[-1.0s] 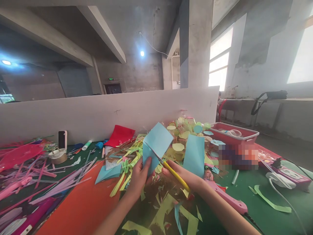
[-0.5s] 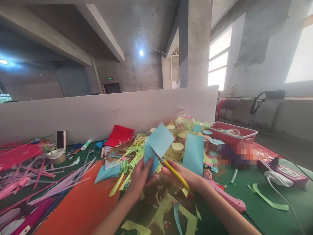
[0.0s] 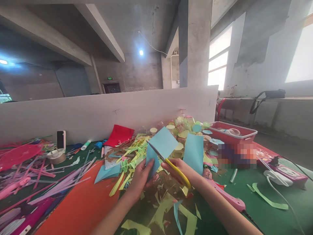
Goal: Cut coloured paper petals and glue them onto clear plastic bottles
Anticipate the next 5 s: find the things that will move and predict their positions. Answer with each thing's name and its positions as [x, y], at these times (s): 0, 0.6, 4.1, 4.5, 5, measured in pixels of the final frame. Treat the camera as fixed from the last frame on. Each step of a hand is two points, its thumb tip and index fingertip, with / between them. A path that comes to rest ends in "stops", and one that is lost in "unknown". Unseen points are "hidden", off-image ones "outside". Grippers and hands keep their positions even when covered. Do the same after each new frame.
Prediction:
yellow and red handled scissors: [169, 163] [170, 158] [183, 154] [175, 159] [182, 158]
folded light blue paper: [156, 151] [156, 161] [109, 166] [112, 159] [112, 159]
left hand: [154, 159]/[155, 165] [157, 163]/[163, 164] [105, 168]/[99, 165] [107, 161]/[99, 156] [173, 163]/[179, 165]
right hand: [160, 166]/[172, 173] [162, 158]/[170, 169] [177, 149]/[177, 164] [166, 160]/[174, 164] [173, 156]/[180, 157]

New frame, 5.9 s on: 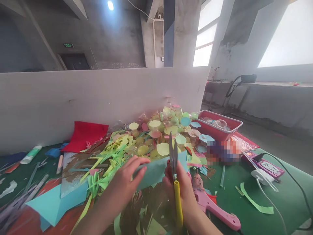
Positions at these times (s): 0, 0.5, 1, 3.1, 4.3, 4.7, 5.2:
yellow and red handled scissors: [175, 181] [147, 186] [148, 180] [146, 191] stops
long light blue paper strip: [159, 170] [101, 159] hidden [124, 160] [129, 149] [129, 151] [129, 152]
left hand: [144, 166]/[149, 164] [85, 151]/[89, 149] unknown
right hand: [162, 178]/[169, 180] [154, 194]/[156, 189] [160, 181]/[157, 171] [136, 186]/[128, 181] [143, 165]/[145, 170] [142, 167]/[144, 166] [142, 164]/[143, 171]

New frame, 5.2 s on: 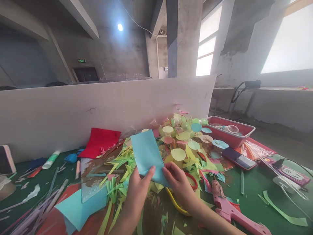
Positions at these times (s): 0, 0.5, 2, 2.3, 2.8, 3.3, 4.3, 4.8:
yellow and red handled scissors: [178, 189] [178, 189] [164, 175] [166, 176] [165, 177] [165, 176] [166, 177] [168, 177]
long light blue paper strip: [148, 155] [151, 154] [134, 134] [125, 132] [132, 135] [144, 140] [150, 144] [151, 148]
left hand: [155, 165]/[152, 165] [161, 168]/[159, 164] [130, 152]/[128, 156] [125, 150]/[122, 157] [129, 152]/[128, 159] [138, 158]/[134, 166] [143, 160]/[142, 168] [146, 162]/[145, 171]
right hand: [162, 167]/[163, 174] [165, 165]/[167, 172] [170, 189]/[173, 179] [159, 191]/[166, 179] [158, 189]/[168, 185] stops

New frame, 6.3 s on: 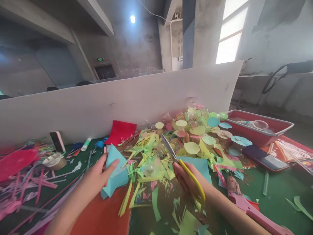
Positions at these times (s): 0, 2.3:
small light blue paper square: [197, 168] [188, 153]
left hand: [120, 159]/[116, 160] [174, 152]/[175, 151]
right hand: [172, 163]/[180, 177] [178, 162]/[189, 165]

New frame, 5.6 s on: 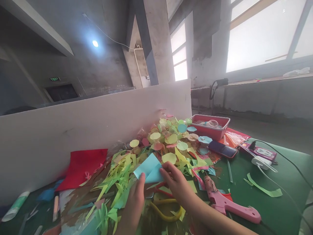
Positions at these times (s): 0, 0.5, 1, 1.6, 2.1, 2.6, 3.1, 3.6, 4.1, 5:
yellow and red handled scissors: [161, 199] [161, 199] [161, 199] [161, 199] [156, 202] [155, 195] [154, 183] [164, 177] [158, 187] [158, 186]
small light blue paper square: [149, 169] [151, 170] [150, 171] [148, 171] [132, 172] [134, 170] [118, 161] [119, 159] [120, 160] [132, 163]
left hand: [145, 173]/[150, 175] [152, 175]/[156, 179] [155, 176]/[153, 178] [151, 173]/[149, 174] [132, 170]/[130, 178] [136, 169]/[132, 178] [119, 164]/[116, 168] [120, 164]/[117, 172] [122, 165]/[119, 169] [131, 166]/[129, 170]
right hand: [160, 169]/[161, 175] [162, 168]/[162, 165] [162, 169]/[161, 162] [160, 171]/[160, 166] [160, 202]/[165, 192] [165, 198]/[163, 195] [158, 194]/[165, 191] [155, 184]/[160, 187] [151, 199]/[162, 199] [151, 197]/[163, 200]

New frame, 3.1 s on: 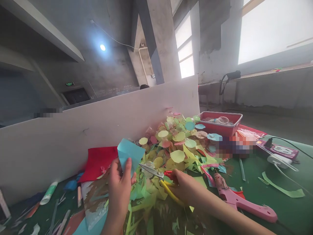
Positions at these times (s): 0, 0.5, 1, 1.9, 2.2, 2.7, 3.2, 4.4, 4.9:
yellow and red handled scissors: [164, 178] [173, 171] [168, 180] [168, 179] [168, 180] [168, 180] [169, 180] [170, 178] [171, 173]
small light blue paper square: [130, 155] [131, 154] [132, 155] [142, 158] [143, 158] [143, 158] [146, 159] [152, 164] [140, 171]
left hand: [131, 158]/[129, 162] [132, 158]/[130, 165] [134, 159]/[131, 163] [142, 161]/[140, 164] [143, 161]/[141, 166] [143, 160]/[141, 164] [146, 162]/[144, 167] [154, 166]/[152, 170] [141, 162]/[143, 169]
right hand: [168, 187]/[174, 185] [165, 177]/[170, 181] [161, 191]/[172, 191] [161, 188]/[173, 192] [162, 188]/[172, 192] [161, 189]/[173, 193] [162, 188]/[172, 193] [161, 181]/[177, 189] [162, 175]/[179, 188]

